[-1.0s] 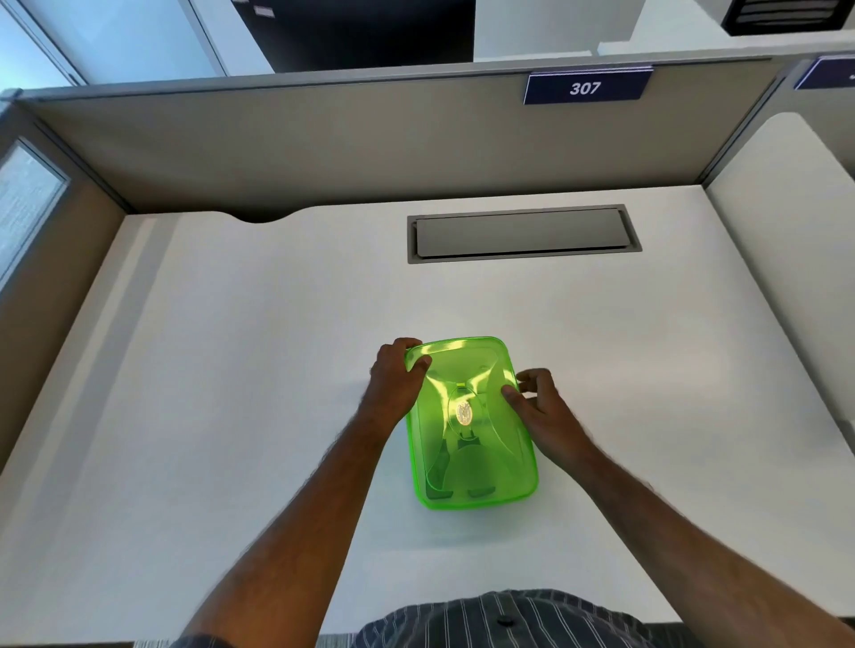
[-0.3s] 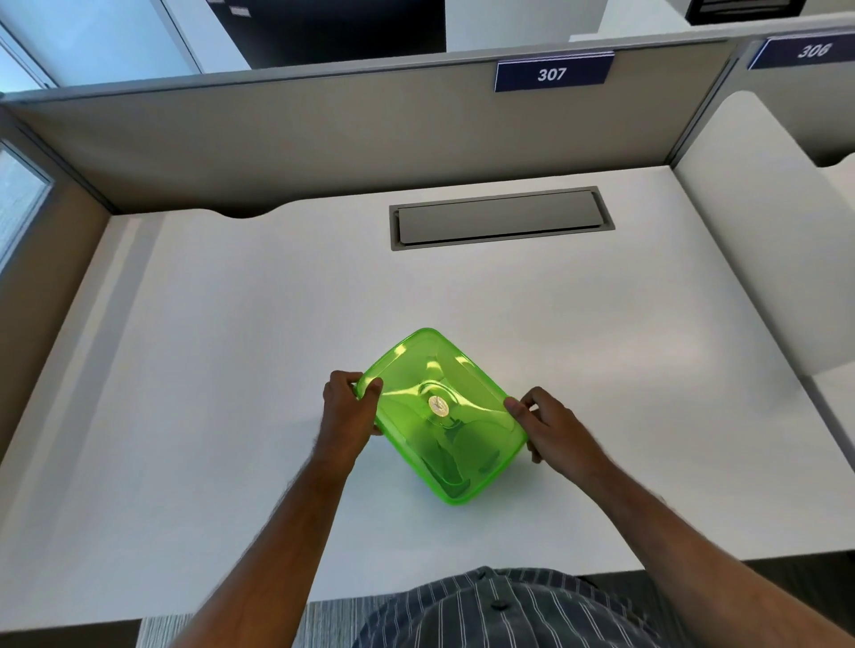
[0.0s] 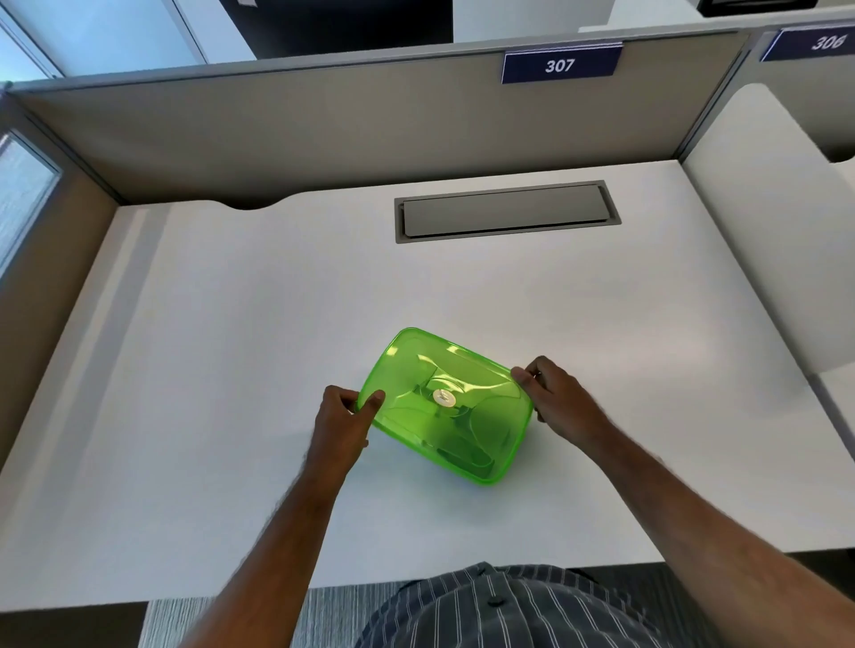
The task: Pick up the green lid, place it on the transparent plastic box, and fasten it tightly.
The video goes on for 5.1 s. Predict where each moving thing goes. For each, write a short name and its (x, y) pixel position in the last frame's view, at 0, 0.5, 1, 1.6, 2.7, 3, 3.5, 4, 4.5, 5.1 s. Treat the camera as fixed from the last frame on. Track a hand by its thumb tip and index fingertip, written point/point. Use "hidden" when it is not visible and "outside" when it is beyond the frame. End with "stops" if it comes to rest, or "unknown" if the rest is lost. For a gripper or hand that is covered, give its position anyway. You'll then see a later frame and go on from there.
left hand: (378, 393)/(359, 404) (397, 423)/(369, 444) (435, 378)/(423, 362) (529, 361)/(523, 346) (540, 341)/(516, 351) (539, 339)/(515, 350) (536, 337)/(514, 347) (386, 368)/(379, 357) (369, 391)/(366, 414) (375, 413)/(369, 427)
right hand: (515, 369)/(530, 388) (523, 356)/(522, 361) (521, 414)/(544, 430) (520, 439)/(542, 457) (523, 436)/(551, 445) (523, 437)/(551, 444) (519, 436)/(544, 446) (521, 420)/(550, 433) (518, 389)/(538, 407) (524, 395)/(533, 409)

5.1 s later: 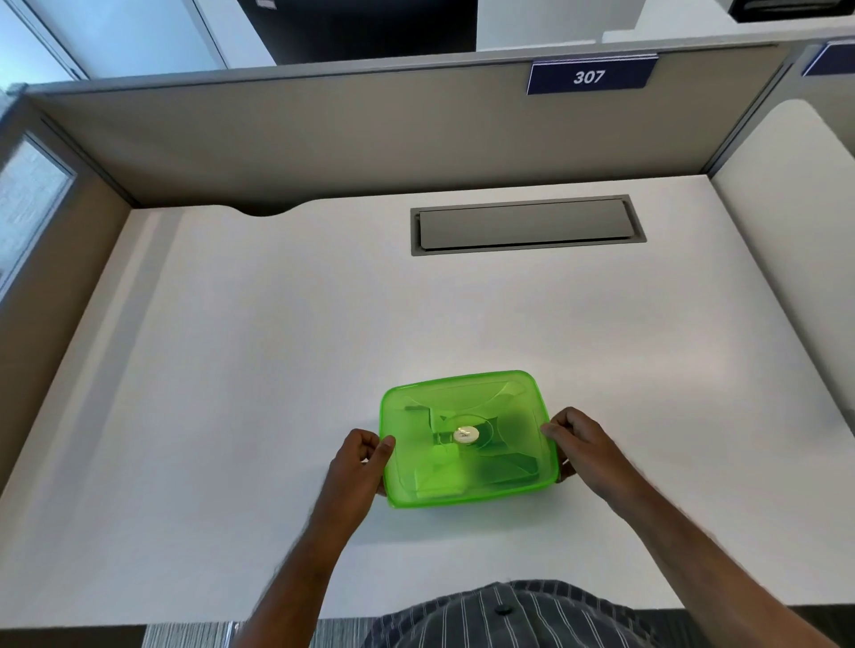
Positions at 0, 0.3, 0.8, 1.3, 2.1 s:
transparent plastic box with green lid: (468, 440) (468, 406) (465, 315) (462, 269) (462, 259)
left hand: (387, 440)/(381, 454) (389, 403)/(383, 416) (395, 308)/(390, 320) (399, 263)/(393, 275) (401, 270)/(393, 264)
right hand: (544, 427)/(553, 441) (544, 400)/(553, 413) (533, 307)/(541, 319) (525, 262)/(530, 271) (531, 259)/(526, 264)

